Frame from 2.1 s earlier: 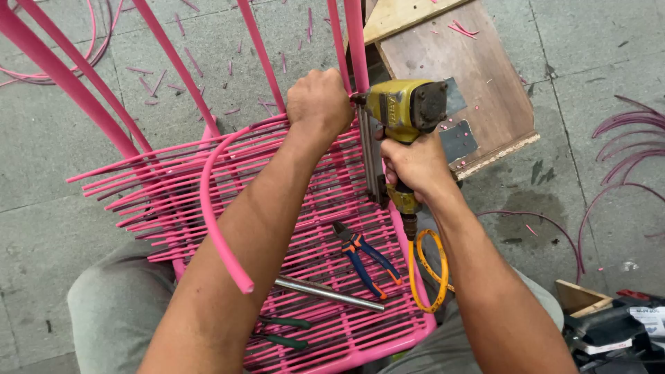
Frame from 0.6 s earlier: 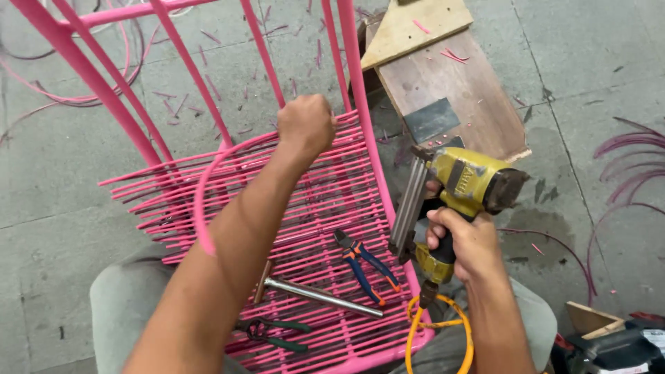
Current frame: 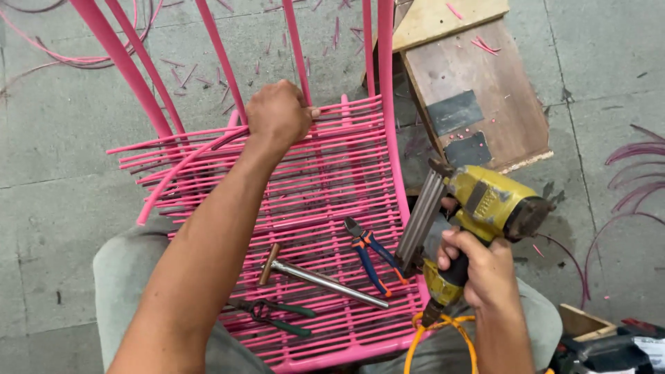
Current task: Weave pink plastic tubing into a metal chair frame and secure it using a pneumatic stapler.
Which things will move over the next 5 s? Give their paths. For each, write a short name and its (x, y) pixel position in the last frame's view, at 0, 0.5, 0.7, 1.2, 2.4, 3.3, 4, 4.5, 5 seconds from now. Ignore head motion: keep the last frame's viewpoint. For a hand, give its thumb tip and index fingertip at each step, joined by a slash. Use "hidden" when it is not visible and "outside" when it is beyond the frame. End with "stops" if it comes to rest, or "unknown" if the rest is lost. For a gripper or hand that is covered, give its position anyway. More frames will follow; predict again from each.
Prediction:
yellow pneumatic stapler: (476, 218) (468, 237) (445, 254) (384, 199) (344, 146) (384, 163) (494, 271) (475, 267) (450, 270)
pink plastic tubing strand: (213, 143) (216, 139) (222, 138) (228, 139) (239, 139) (241, 129) (241, 128) (250, 129) (246, 126)
pink metal chair frame: (291, 192) (293, 199) (290, 198) (289, 197) (278, 196) (287, 193) (303, 200) stops
left hand: (319, 113)/(302, 109) (313, 116)/(303, 114) (317, 116)/(308, 113) (318, 116)/(309, 112) (298, 106)/(303, 102) (301, 109)/(297, 105) (251, 127)/(244, 123) (254, 128)/(248, 127) (252, 122)/(249, 122)
right hand: (449, 235)/(447, 208) (439, 258)/(437, 226) (421, 273)/(421, 246) (356, 212)/(364, 211) (326, 167)/(326, 153) (363, 185)/(373, 187) (462, 290)/(472, 288) (444, 286)/(452, 291) (418, 291)/(426, 293)

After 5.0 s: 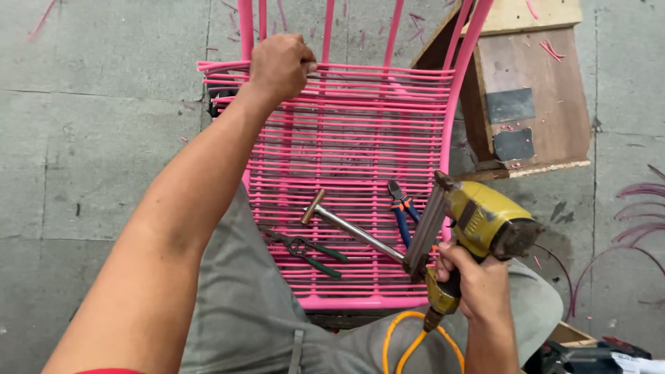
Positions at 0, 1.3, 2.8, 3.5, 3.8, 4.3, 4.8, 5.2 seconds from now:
yellow pneumatic stapler: (478, 231) (338, 93) (328, 89) (484, 226) (491, 233) (464, 229) (443, 224) (439, 206)
pink plastic tubing strand: (310, 66) (305, 66) (304, 62) (311, 69) (297, 65) (254, 64) (284, 65) (321, 64)
pink metal chair frame: (348, 145) (329, 138) (327, 136) (347, 148) (357, 148) (353, 145) (355, 144) (358, 141)
left hand: (316, 65)/(313, 64) (308, 54)/(311, 55) (308, 49)/(310, 50) (318, 71)/(312, 69) (298, 64)/(295, 65) (254, 63)/(245, 59) (275, 66)/(271, 65) (322, 65)/(330, 64)
right hand: (443, 246)/(451, 249) (331, 114)/(333, 100) (321, 105)/(322, 104) (450, 231)/(457, 216) (459, 237)/(465, 235) (437, 237)/(444, 218) (419, 235)/(426, 236) (418, 228)/(423, 216)

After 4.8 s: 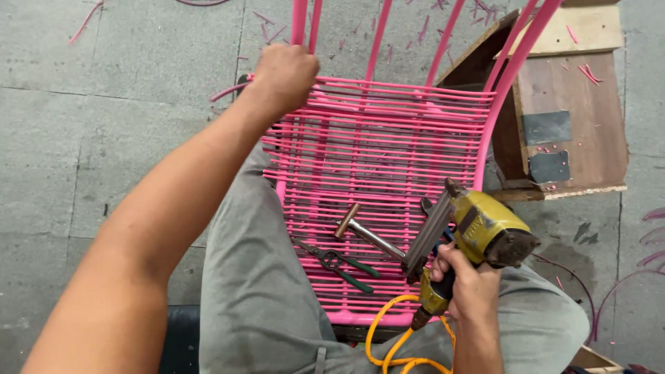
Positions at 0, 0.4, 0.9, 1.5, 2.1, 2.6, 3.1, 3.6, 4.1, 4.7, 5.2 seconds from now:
yellow pneumatic stapler: (473, 237) (466, 222) (433, 180) (498, 161) (563, 156) stops
blue and orange cutting pliers: (430, 210) (430, 210) (430, 210) (430, 210) (431, 218) (420, 83) (391, 70) (390, 89) (432, 108) (403, 218) (409, 230)
pink plastic tubing strand: (315, 78) (351, 78) (354, 78) (360, 81) (363, 94) (364, 92) (350, 86) (351, 90) (352, 95) (360, 87) (367, 93)
left hand: (306, 78)/(303, 77) (351, 79)/(359, 78) (355, 83)/(356, 78) (353, 89)/(359, 82) (350, 108)/(353, 100) (353, 104)/(355, 98) (350, 100)/(352, 93) (348, 104)/(351, 97) (350, 104)/(356, 96) (360, 85)/(356, 87) (363, 95)/(361, 99)
right hand: (444, 247)/(450, 248) (443, 240)/(448, 228) (415, 208)/(434, 167) (480, 189)/(495, 173) (415, 251)/(444, 225) (439, 98)/(435, 84) (427, 71)/(417, 78) (415, 100)/(415, 101) (426, 131)/(425, 122) (400, 222)/(417, 201) (393, 91)/(387, 86)

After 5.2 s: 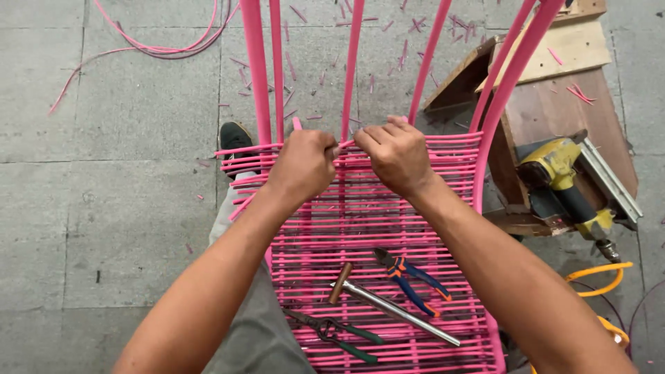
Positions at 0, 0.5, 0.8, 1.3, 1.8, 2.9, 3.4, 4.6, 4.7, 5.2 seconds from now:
yellow pneumatic stapler: (569, 179) (569, 179) (569, 179) (569, 179) (569, 177) (580, 161) (391, 176) (377, 171) (378, 170) (373, 170)
pink plastic tubing strand: (338, 146) (342, 138) (336, 142) (331, 140) (329, 147) (330, 142) (320, 138) stops
pink metal chair frame: (372, 208) (372, 208) (372, 208) (372, 208) (372, 208) (372, 208) (356, 208) (346, 206) (346, 205) (354, 205)
left hand: (334, 150)/(334, 152) (340, 139)/(338, 138) (338, 143)/(334, 144) (336, 141)/(329, 143) (334, 144)/(328, 146) (338, 138)/(331, 140) (327, 135)/(328, 136) (330, 132)/(330, 130) stops
right hand: (366, 142)/(359, 137) (368, 143)/(359, 138) (394, 146)/(392, 139) (577, 208)/(580, 199) (548, 216)/(598, 175) (570, 204)/(594, 188) (359, 206)/(365, 206) (348, 202)/(348, 178) (349, 204)/(348, 178) (351, 202)/(350, 197)

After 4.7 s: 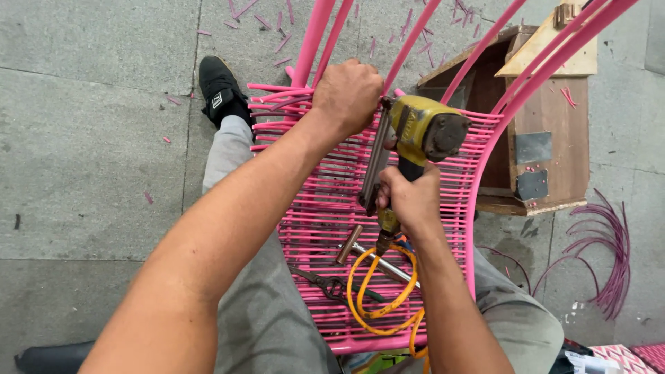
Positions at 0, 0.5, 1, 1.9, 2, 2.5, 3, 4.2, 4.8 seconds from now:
yellow pneumatic stapler: (418, 143) (414, 149) (528, 242) (561, 262) (556, 262) (536, 254) (505, 245) (488, 249) (501, 253)
pink plastic tubing strand: (353, 96) (355, 99) (362, 103) (314, 81) (319, 83) (324, 86) (319, 88) (313, 76) (323, 80)
pink metal chair frame: (379, 175) (381, 176) (393, 187) (418, 184) stops
left hand: (366, 94)/(366, 91) (362, 98)/(366, 92) (369, 103)/(365, 101) (317, 83)/(307, 77) (323, 85)/(313, 80) (327, 85)/(312, 64) (324, 91)/(303, 65) (309, 78)/(312, 73) (328, 83)/(317, 75)
right hand: (384, 173)/(384, 146) (381, 171)/(380, 166) (446, 230)/(456, 235) (472, 252)/(487, 232) (467, 252)/(481, 232) (455, 250)/(461, 251) (433, 249)/(440, 256) (421, 243)/(426, 248) (426, 244)/(431, 253)

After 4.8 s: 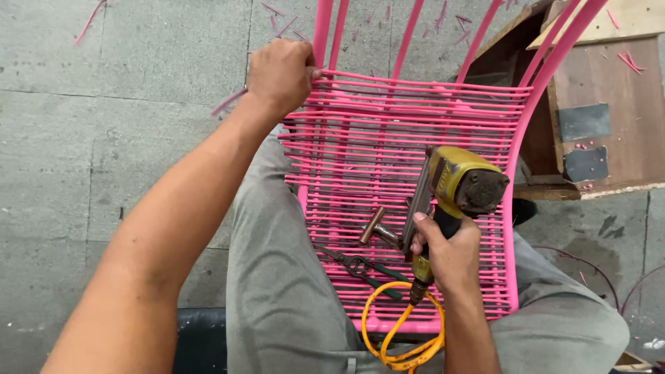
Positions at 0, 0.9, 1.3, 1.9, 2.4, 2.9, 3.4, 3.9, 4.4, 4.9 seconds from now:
yellow pneumatic stapler: (455, 195) (439, 198) (439, 200) (390, 138) (359, 103) (354, 102) (353, 101) (348, 103) (343, 104) (342, 103)
pink metal chair frame: (407, 154) (407, 154) (407, 154) (396, 153) (372, 146) (358, 144) (358, 144) (358, 144) (358, 144) (362, 148)
left hand: (321, 74)/(310, 68) (313, 76)/(305, 65) (312, 74)/(302, 63) (308, 82)/(305, 67) (309, 65)/(312, 56) (310, 66)/(313, 54) (312, 65)/(313, 54) (311, 62)/(313, 54) (313, 62)/(314, 52) (313, 54)/(313, 48)
right hand: (418, 216)/(424, 224) (409, 219)/(417, 219) (407, 220)/(414, 227) (360, 167)/(368, 144) (334, 139)/(335, 112) (328, 138)/(330, 113) (327, 136)/(329, 112) (323, 134)/(326, 110) (319, 133)/(318, 117) (319, 137)/(326, 128)

